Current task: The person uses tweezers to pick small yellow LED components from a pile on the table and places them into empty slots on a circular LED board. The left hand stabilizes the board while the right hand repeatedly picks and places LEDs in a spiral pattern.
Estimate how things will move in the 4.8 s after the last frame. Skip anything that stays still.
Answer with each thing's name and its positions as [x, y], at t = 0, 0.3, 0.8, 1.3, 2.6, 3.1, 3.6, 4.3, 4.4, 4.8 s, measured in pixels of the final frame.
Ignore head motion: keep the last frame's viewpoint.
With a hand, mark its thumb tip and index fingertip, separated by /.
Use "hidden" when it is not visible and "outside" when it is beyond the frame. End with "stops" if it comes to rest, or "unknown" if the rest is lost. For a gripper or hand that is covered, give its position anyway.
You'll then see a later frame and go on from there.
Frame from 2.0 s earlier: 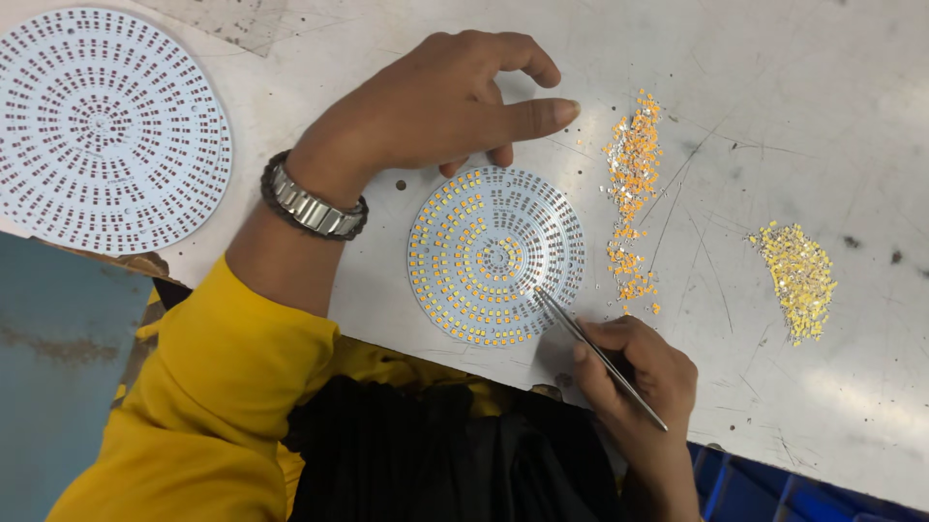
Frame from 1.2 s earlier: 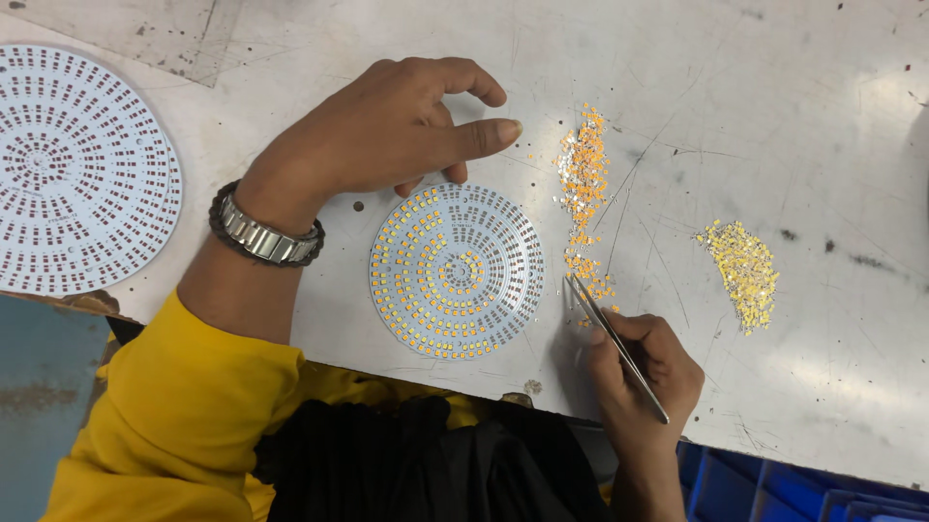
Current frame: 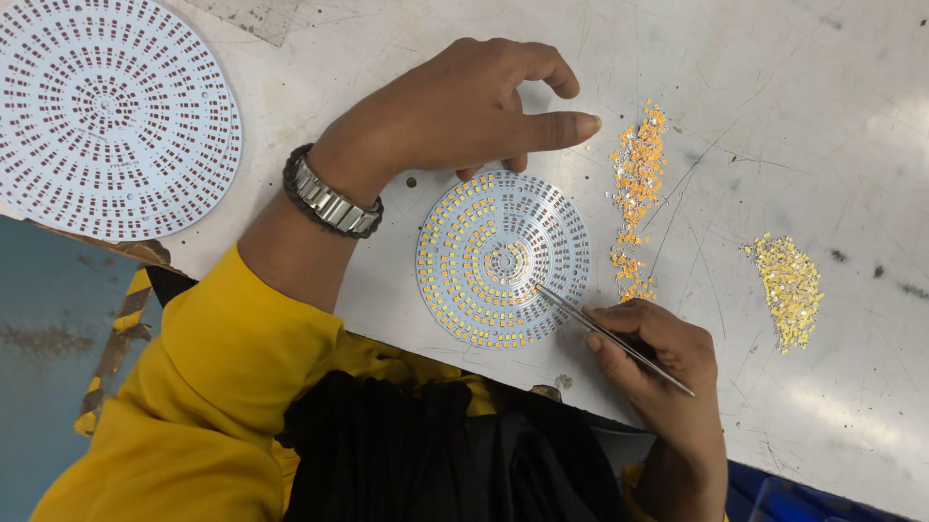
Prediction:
metal tweezers: [615, 339] [611, 340] [684, 345] [687, 342] [596, 384] [617, 390] [582, 408] [653, 401] stops
left hand: [592, 134]/[561, 99] [581, 136]/[557, 100] [571, 142]/[546, 104] [571, 134]/[545, 101] [593, 135]/[562, 102] [595, 133]/[564, 105] [593, 142]/[560, 109] [567, 140]/[546, 99] stops
right hand: [589, 339]/[596, 315] [588, 342]/[595, 321] [664, 326]/[667, 319] [667, 319]/[672, 311] [576, 367]/[587, 359] [595, 366]/[603, 364] [563, 381]/[580, 377] [635, 378]/[644, 374] stops

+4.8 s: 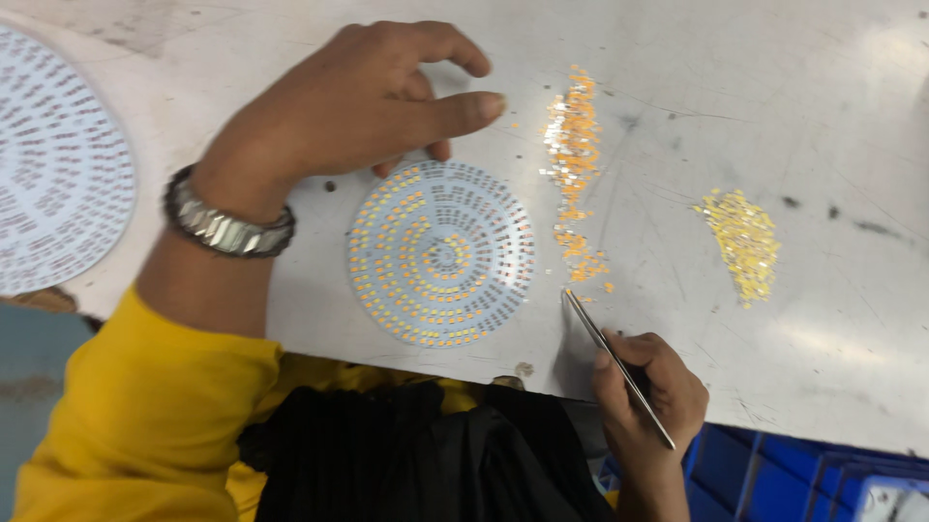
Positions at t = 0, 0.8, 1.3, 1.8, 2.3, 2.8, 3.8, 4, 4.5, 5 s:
metal tweezers: [620, 370] [604, 380] [620, 382] [585, 358] [564, 357] [631, 379] [600, 350] [584, 335] [657, 348] [670, 353]
small yellow LED chip: [565, 290] [565, 297] [566, 302] [515, 292] hidden hidden hidden hidden hidden hidden
small yellow LED chip: hidden hidden hidden hidden hidden [570, 300] [526, 286] [506, 282] hidden hidden
right hand: [602, 345]/[609, 340] [579, 360]/[590, 355] [601, 360]/[613, 354] [560, 349]/[570, 332] [539, 345]/[550, 332] [608, 358]/[618, 352] [574, 342]/[583, 323] [558, 329]/[564, 310] [632, 331]/[638, 321] [647, 335]/[653, 327]

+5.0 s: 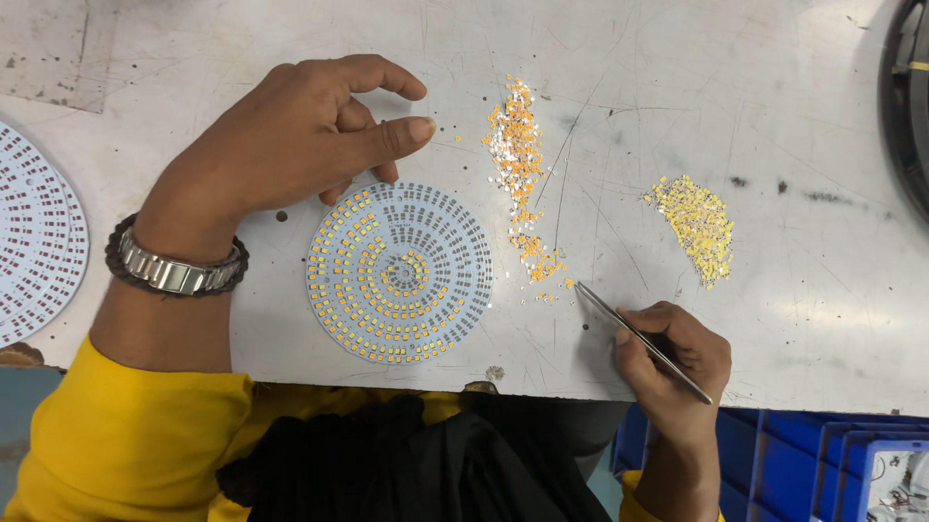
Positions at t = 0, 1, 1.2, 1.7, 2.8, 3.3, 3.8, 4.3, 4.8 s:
metal tweezers: [644, 344] [639, 340] [644, 340] [611, 360] [625, 372] [606, 365] [608, 362] [608, 360] [561, 378]
small yellow LED chip: [569, 284] [573, 280] [574, 280] [532, 302] hidden hidden hidden hidden hidden
small yellow LED chip: hidden hidden hidden hidden [562, 295] [550, 293] [547, 293] [550, 291] [488, 320]
left hand: [428, 135]/[413, 100] [431, 133]/[414, 96] [432, 131]/[415, 98] [443, 128]/[428, 97] [439, 135]/[422, 98] [433, 136]/[416, 95] [430, 131]/[414, 97] [429, 131]/[416, 96] [446, 126]/[428, 94]
right hand: [621, 329]/[626, 320] [618, 327]/[626, 315] [621, 326]/[629, 314] [587, 346]/[591, 338] [607, 352]/[614, 344] [585, 348]/[597, 338] [588, 344]/[598, 334] [588, 344]/[594, 333] [534, 368]/[543, 356]

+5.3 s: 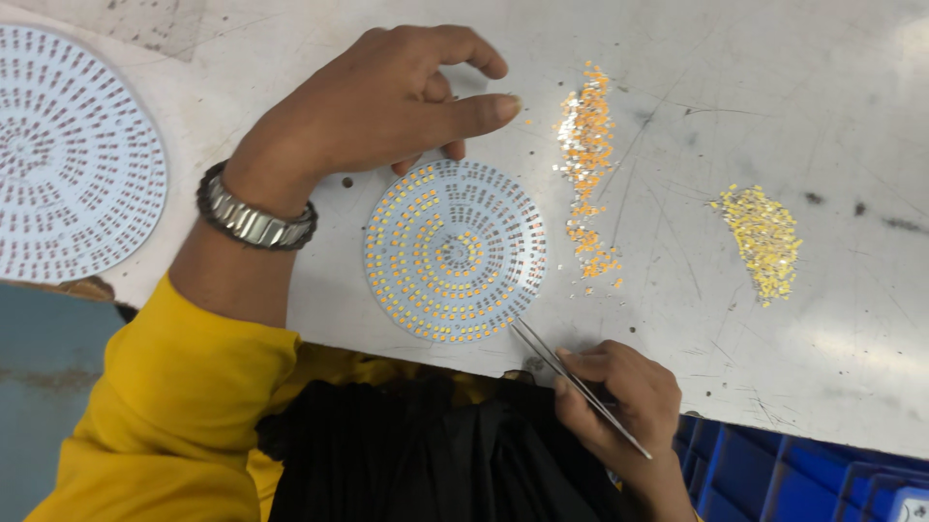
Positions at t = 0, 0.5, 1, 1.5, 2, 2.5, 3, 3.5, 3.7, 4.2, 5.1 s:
metal tweezers: [582, 389] [625, 375] [622, 380] [634, 376] [626, 375] [595, 373] [681, 363] [663, 367] [658, 360] [654, 375] [650, 365]
small yellow LED chip: hidden [561, 302] [553, 311] [557, 305] [561, 304] [522, 311] hidden hidden hidden hidden hidden
small yellow LED chip: hidden hidden hidden [615, 283] [615, 283] [615, 283] [615, 283] [615, 283] [602, 288] [582, 297] [582, 297]
right hand: [559, 378]/[572, 361] [601, 356]/[614, 354] [596, 364]/[610, 359] [610, 356]/[620, 347] [601, 356]/[613, 347] [565, 358]/[574, 342] [660, 342]/[668, 337] [639, 349]/[650, 342] [634, 343]/[645, 334] [627, 357]/[643, 351] [626, 353]/[639, 340]

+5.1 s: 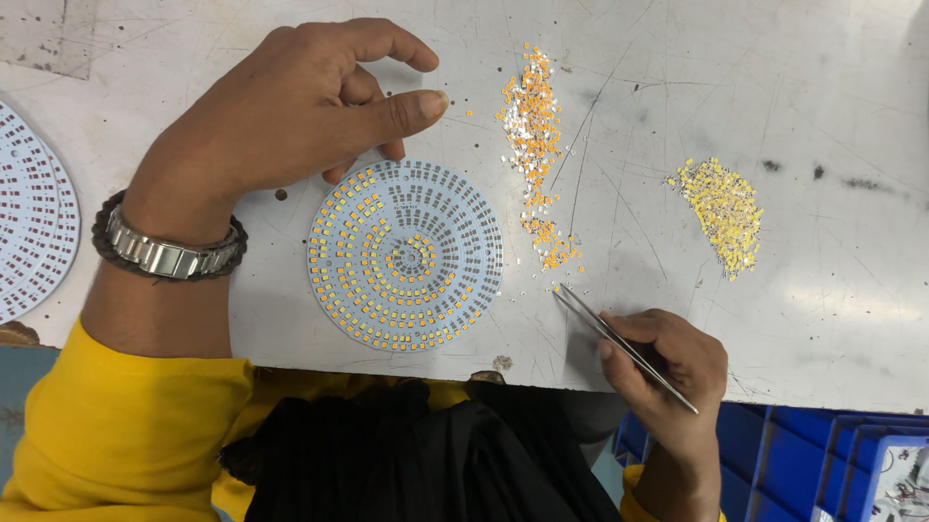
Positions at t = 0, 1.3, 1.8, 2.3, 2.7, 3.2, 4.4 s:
metal tweezers: [627, 349] [577, 354] [643, 335] [661, 343] [635, 361] [645, 361] [646, 346]
small yellow LED chip: [555, 287] [497, 300] hidden hidden hidden hidden hidden
small yellow LED chip: hidden hidden [578, 270] [603, 269] [567, 294] [591, 282] [575, 282]
right hand: [603, 339]/[614, 325] [548, 347]/[555, 328] [624, 321]/[629, 310] [645, 317]/[648, 311] [612, 341]/[622, 339] [625, 338]/[640, 331] [622, 328]/[628, 317]

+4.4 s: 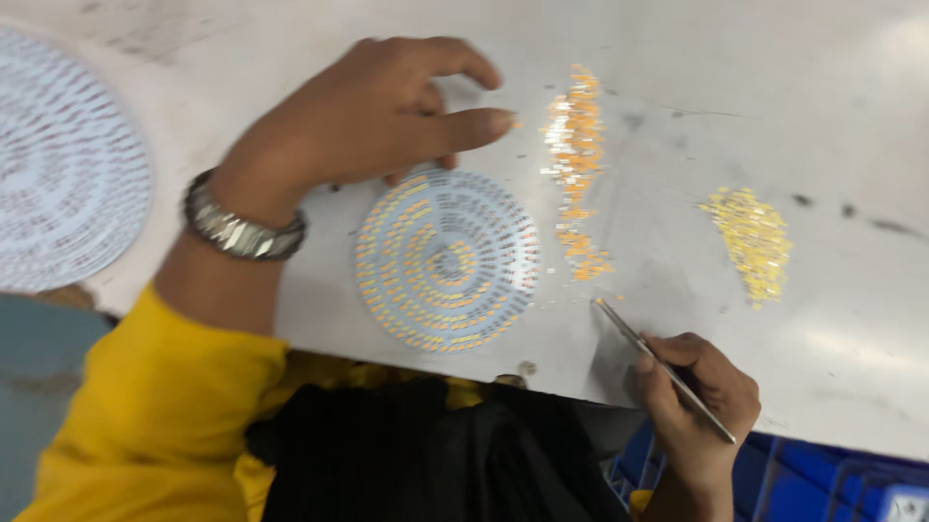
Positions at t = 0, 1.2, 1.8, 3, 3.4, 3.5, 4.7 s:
metal tweezers: [666, 371] [673, 372] [677, 371] [655, 389] [607, 393] [608, 398] [642, 356]
round board partly filled with yellow LEDs: [447, 261] [440, 264] [444, 269] [455, 282] [469, 288] [467, 289] [450, 296]
small yellow LED chip: [598, 302] [610, 301] [612, 304] [584, 319] [530, 329] hidden hidden
left hand: [504, 130]/[486, 93] [494, 137]/[482, 93] [498, 159]/[493, 104] [532, 184]/[521, 127] [560, 194]/[541, 136] [561, 192]/[542, 137] [532, 202]/[522, 145]
right hand: [643, 351]/[650, 341] [652, 354]/[662, 346] [656, 353]/[665, 345] [630, 366]/[640, 357] [573, 375]/[588, 366] [574, 379]/[592, 369] [621, 341]/[627, 335]

